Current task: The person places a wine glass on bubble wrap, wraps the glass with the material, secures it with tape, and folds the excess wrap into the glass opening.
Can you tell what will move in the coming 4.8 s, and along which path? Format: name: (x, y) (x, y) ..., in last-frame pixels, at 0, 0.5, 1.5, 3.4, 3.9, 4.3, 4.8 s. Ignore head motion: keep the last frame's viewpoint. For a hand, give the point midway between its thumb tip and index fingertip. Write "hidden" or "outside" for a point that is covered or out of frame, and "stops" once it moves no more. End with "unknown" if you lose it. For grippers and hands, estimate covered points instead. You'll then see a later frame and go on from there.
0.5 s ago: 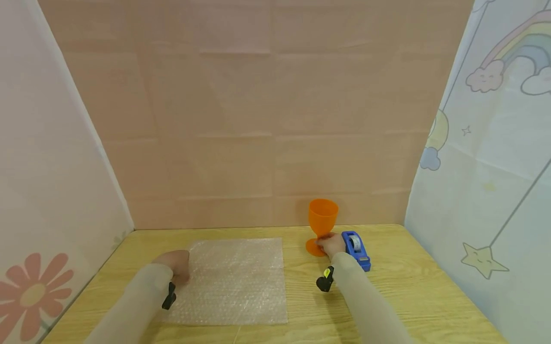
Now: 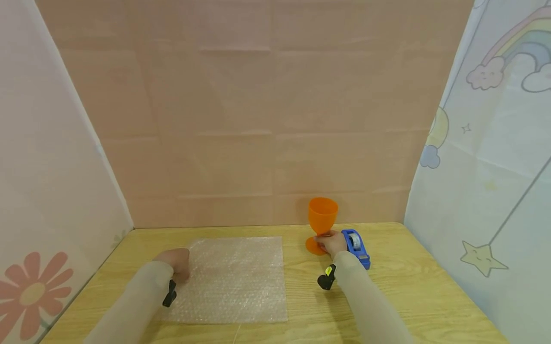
clear bubble wrap sheet: (232, 278) (232, 278) (231, 278) (284, 284) (285, 283) stops
left hand: (181, 276) (182, 276) (181, 278) (28, 298) unknown

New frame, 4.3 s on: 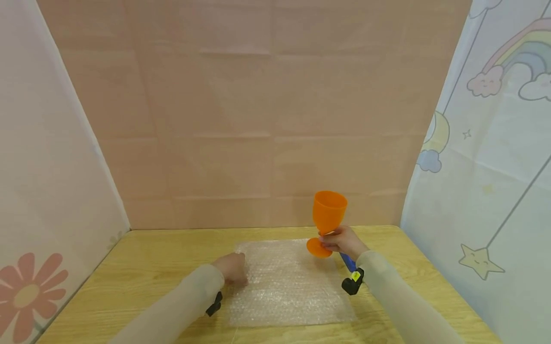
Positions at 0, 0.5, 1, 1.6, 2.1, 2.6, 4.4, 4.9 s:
orange plastic wine glass: (327, 218) (328, 218) (330, 218) (329, 217) (299, 229) (270, 256) (265, 267) (266, 268)
right hand: (324, 240) (324, 239) (326, 239) (325, 239) (297, 254) (268, 283) (262, 294) (262, 294)

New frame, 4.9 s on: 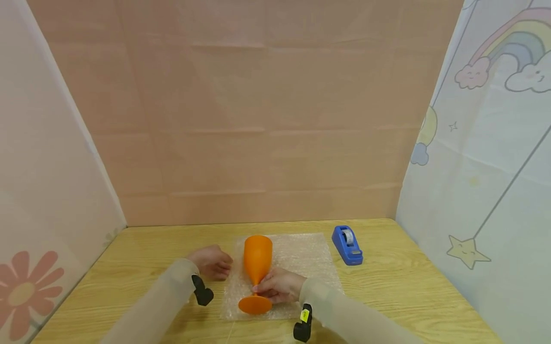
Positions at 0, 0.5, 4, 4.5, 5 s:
orange plastic wine glass: (257, 268) (257, 267) (262, 266) (265, 265) (269, 265)
clear bubble wrap sheet: (284, 270) (285, 271) hidden hidden (290, 281)
left hand: (19, 280) (244, 270) unknown
right hand: (255, 295) (255, 295) (267, 265) (275, 266) (283, 261)

